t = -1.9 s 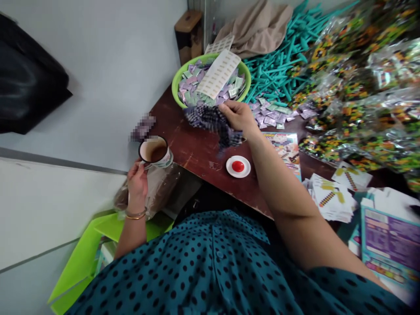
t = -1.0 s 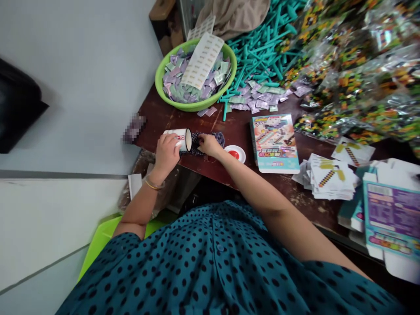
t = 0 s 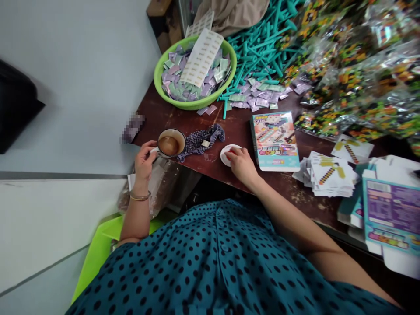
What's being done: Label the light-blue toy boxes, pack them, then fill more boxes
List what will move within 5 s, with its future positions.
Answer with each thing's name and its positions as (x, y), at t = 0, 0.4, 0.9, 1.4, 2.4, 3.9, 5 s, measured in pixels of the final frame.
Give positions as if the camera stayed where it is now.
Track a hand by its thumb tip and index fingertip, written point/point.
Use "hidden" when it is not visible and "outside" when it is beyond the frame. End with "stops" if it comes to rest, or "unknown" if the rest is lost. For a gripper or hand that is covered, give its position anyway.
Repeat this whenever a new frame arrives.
white enamel mug: (171, 144) (181, 153) (160, 124) (147, 93) (151, 94) stops
white lid with red knob: (228, 155) (184, 142) (156, 116) (142, 83) (145, 81) stops
dark checkered cloth: (201, 141) (201, 141) (193, 144) (199, 144) (207, 146) (168, 125) (168, 125)
light-blue toy box: (276, 141) (276, 141) (276, 141) (276, 141) (276, 141) (228, 137) (216, 136)
left hand: (157, 149)/(158, 152) (171, 152)/(173, 153) (148, 126)/(154, 131) (147, 99)/(154, 101) (201, 134)/(199, 140) (232, 143)/(223, 139) (217, 145)/(217, 134)
right hand: (231, 157)/(224, 152) (185, 147)/(174, 141) (192, 135)/(190, 126) (203, 150)/(201, 148) (209, 130)/(208, 137) (320, 177)/(319, 171) (301, 141)/(300, 121)

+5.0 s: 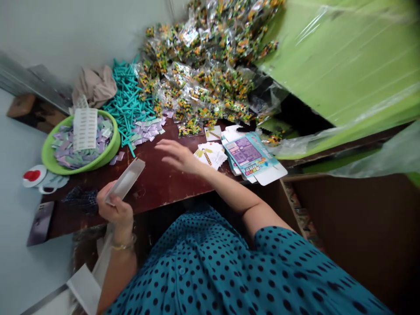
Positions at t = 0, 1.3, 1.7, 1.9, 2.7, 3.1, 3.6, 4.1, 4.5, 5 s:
light-blue toy box: (126, 181) (124, 170) (124, 176) stops
clear bag of colorful bricks: hidden hidden hidden hidden (159, 158) (151, 157) (135, 169) (137, 162) (160, 159) (170, 165)
teal plastic tool: hidden hidden hidden hidden hidden hidden hidden (139, 158) (161, 155) (172, 162)
small purple sachet: hidden hidden hidden hidden (167, 131) (161, 128) (135, 167) hidden hidden hidden
left hand: (113, 194)/(114, 184) (119, 183)/(119, 174) (152, 171)/(151, 165) (171, 159)/(170, 154) (166, 159)/(165, 156) (155, 153)/(154, 152) (134, 162)/(132, 163) (137, 158)/(141, 158) (167, 161)/(164, 158) (174, 165)/(174, 162)
right hand: (163, 158)/(155, 148) (163, 126)/(161, 117) (200, 98)/(204, 93) (199, 84)/(198, 86) (169, 129)/(169, 131) (160, 134)/(161, 135) (142, 121)/(137, 120) (149, 164)/(142, 166) (171, 164)/(163, 165) (277, 124)/(282, 123)

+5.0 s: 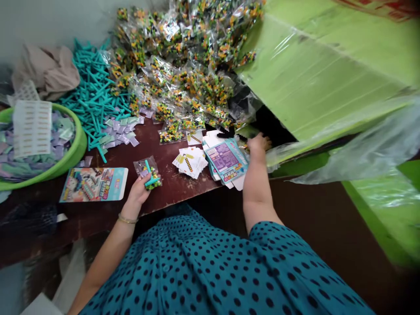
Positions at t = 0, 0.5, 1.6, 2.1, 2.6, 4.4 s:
light-blue toy box: (94, 185) (94, 185) (80, 189) (88, 194) stops
clear bag of colorful bricks: (148, 173) (147, 176) (115, 234) (126, 223) (154, 193) (144, 180)
teal plastic tool: (149, 170) (148, 172) (118, 229) (129, 219) (157, 190) (140, 184)
left hand: (151, 174)/(151, 169) (152, 178)/(151, 173) (119, 245)/(118, 230) (135, 229)/(132, 214) (160, 199)/(155, 188) (147, 181)/(149, 179)
right hand: (251, 133)/(255, 132) (245, 131)/(245, 128) (72, 177)/(86, 170) (134, 152)/(123, 152) unknown

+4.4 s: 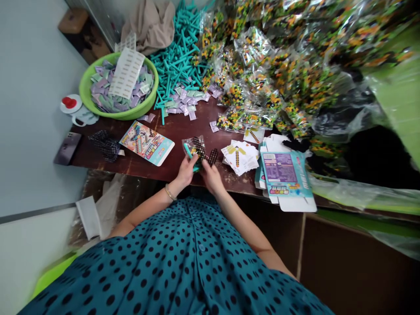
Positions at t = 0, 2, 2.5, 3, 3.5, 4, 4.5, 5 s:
dark checkered cloth: (105, 144) (105, 144) (105, 144) (105, 144) (105, 144) (105, 144) (85, 138) (96, 133)
light-blue toy box: (147, 143) (179, 148) (184, 152) (183, 155) (187, 154) (131, 149) stops
left hand: (197, 152)/(196, 152) (172, 142)/(170, 139) (176, 137)/(181, 132) (177, 151)/(181, 147) (178, 171)/(176, 158) (143, 150)/(141, 147) (88, 136)/(86, 140) (107, 138)/(104, 135)

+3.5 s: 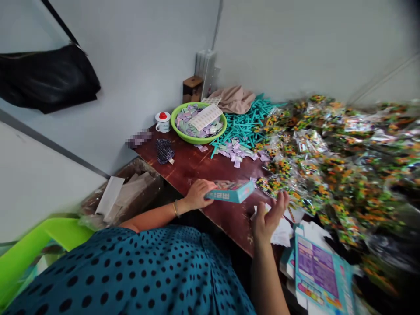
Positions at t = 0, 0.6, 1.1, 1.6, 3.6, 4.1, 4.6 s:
dark checkered cloth: (165, 151) (165, 151) (161, 137) (169, 137) (165, 141) stops
light-blue toy box: (229, 190) (186, 160) (194, 160) stops
light-blue toy box: (322, 273) (322, 273) (322, 273) (328, 274) (215, 210) (205, 206) (205, 205)
left hand: (213, 198)/(217, 188) (192, 166)/(190, 163) (164, 137)/(160, 138) (172, 144)/(171, 141) (210, 184)/(211, 178) (205, 185)/(209, 184) unknown
right hand: (259, 203)/(278, 191) (240, 224)/(240, 215) (264, 230)/(264, 222) (284, 248)/(304, 250) (226, 202)/(221, 205) (221, 195)/(217, 189) (221, 195)/(214, 191)

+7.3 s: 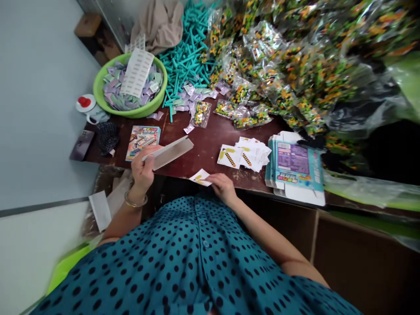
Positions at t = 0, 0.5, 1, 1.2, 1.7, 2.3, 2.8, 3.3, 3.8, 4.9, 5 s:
light-blue toy box: (168, 153) (178, 157) (160, 153) (156, 152) (176, 151) (182, 153) (191, 152) (186, 146) stops
clear bag of colorful bricks: (201, 114) (201, 114) (201, 114) (201, 114) (201, 114) (201, 114) (199, 111) (160, 139) (169, 151) (215, 157) (213, 158)
white pickaxe instruction card: (201, 178) (234, 141) hidden hidden hidden hidden hidden hidden hidden hidden hidden
small purple sachet: (188, 129) (188, 129) (188, 129) (188, 129) (189, 128) (208, 177) hidden hidden hidden hidden hidden
left hand: (152, 154)/(161, 153) (167, 152)/(176, 150) (135, 147)/(146, 142) (129, 147)/(138, 143) (161, 163)/(171, 154) (169, 159)/(179, 153) (192, 175)/(200, 170) (160, 125)/(167, 126) (167, 134)/(173, 137) (224, 152)/(224, 151) (223, 151)/(222, 150)
right hand: (210, 179)/(204, 180) (247, 140)/(242, 141) (209, 160)/(207, 147) (237, 158)/(233, 149) (185, 143)/(183, 132) (212, 180)/(206, 177) (196, 116)/(197, 110) (170, 143)/(164, 138) (180, 90)/(176, 91) (313, 139)/(316, 137) (332, 138)/(328, 137)

